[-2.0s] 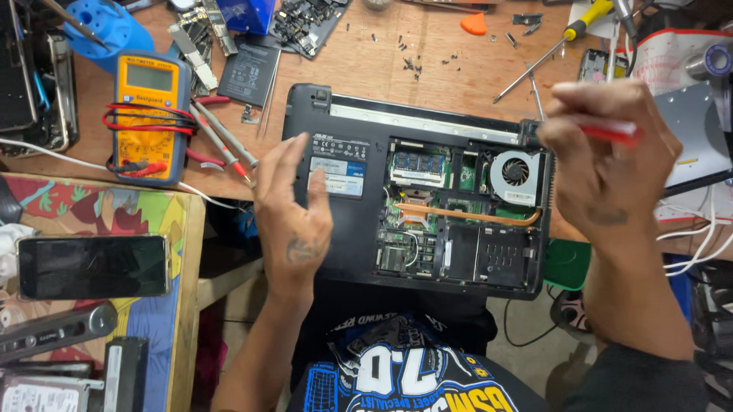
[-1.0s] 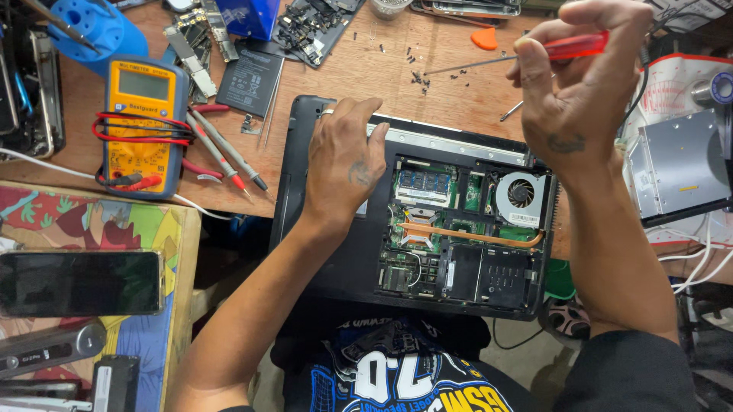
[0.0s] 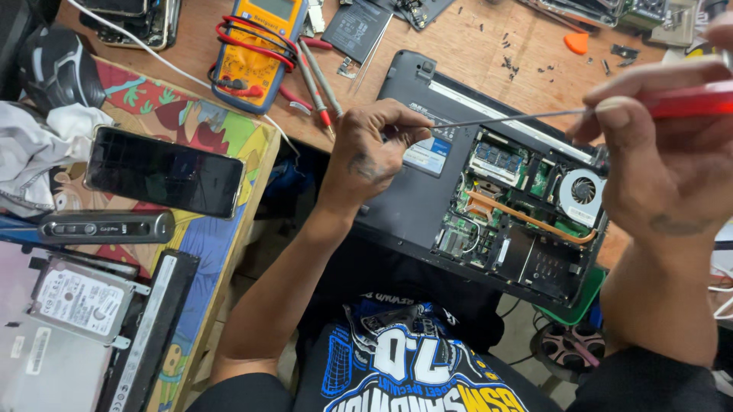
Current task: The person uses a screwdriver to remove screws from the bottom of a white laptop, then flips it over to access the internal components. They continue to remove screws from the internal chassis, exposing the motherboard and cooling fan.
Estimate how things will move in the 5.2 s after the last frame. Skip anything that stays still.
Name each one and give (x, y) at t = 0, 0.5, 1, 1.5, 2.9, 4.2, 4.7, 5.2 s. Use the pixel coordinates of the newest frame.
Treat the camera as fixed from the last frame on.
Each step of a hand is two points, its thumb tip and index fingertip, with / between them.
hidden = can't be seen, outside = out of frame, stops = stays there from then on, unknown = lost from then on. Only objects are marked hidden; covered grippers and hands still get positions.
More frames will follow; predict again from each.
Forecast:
red-handled screwdriver: (624, 108) (554, 57) (518, 75) (443, 100) (420, 93) (235, 128) (233, 115) (254, 49)
tiny black screw: (433, 127) (395, 135) (396, 137) (383, 139) (368, 145) hidden hidden hidden
left hand: (423, 130)/(431, 123) (389, 142)/(394, 133) (397, 141)/(400, 130) (380, 142)/(386, 132) (379, 207)/(340, 181) (349, 177)/(309, 151) (301, 142)/(308, 142) (297, 121)/(293, 96)
right hand: (624, 103)/(681, 56) (575, 78)/(611, 2) (526, 95)/(601, 14) (421, 103)/(465, 57) (403, 115)/(397, 99) (383, 141)/(377, 106) (330, 143)/(317, 125) (343, 103)/(344, 98)

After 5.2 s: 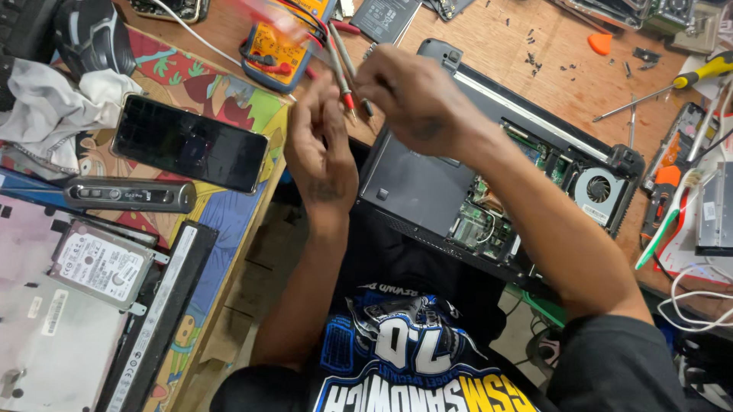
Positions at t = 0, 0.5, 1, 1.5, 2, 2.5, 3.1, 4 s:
red-handled screwdriver: (295, 31) (452, 40) (466, 44) (464, 61) (460, 70) (466, 58) (454, 79) (610, 35)
left hand: (332, 103)/(329, 79) (423, 34)/(424, 9) (501, 59)/(482, 7) (520, 67)/(493, 19) (513, 91)/(514, 30) (501, 68)/(507, 31) (376, 131)/(372, 119) (378, 178)/(366, 167)
right hand: (375, 91)/(376, 85) (417, 100)/(436, 85) (435, 123)/(442, 101) (439, 124)/(430, 95) (429, 114)/(435, 106) (439, 120)/(431, 110) (416, 110)/(414, 109) (598, 25)/(588, 24)

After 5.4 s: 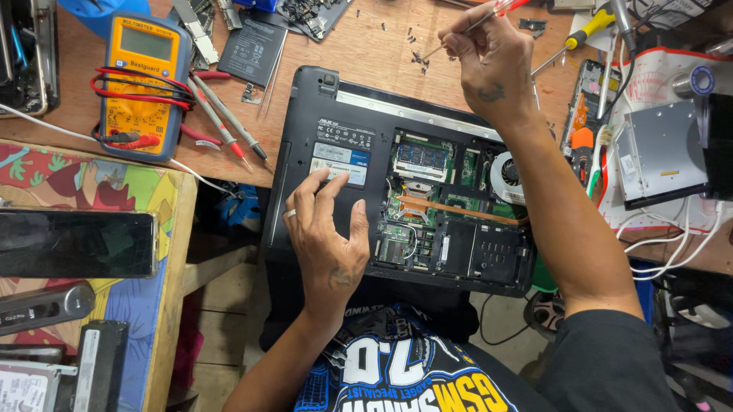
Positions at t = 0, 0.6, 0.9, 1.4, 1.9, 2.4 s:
red-handled screwdriver: (483, 19) (475, 20) (521, 42) (530, 120) (561, 144) (549, 181)
tiny black screw: (423, 59) (412, 57) (410, 82) (384, 149) (385, 174) (385, 196)
left hand: (361, 205)/(344, 176) (354, 203)/(340, 175) (358, 166)/(348, 142) (386, 152)/(384, 139) (390, 181)/(380, 171) (396, 199)/(384, 193)
right hand: (452, 33)/(458, 33) (446, 35)/(447, 31) (468, 59)/(478, 49) (442, 135)/(454, 130) (461, 153)/(479, 142) (457, 189)/(474, 176)

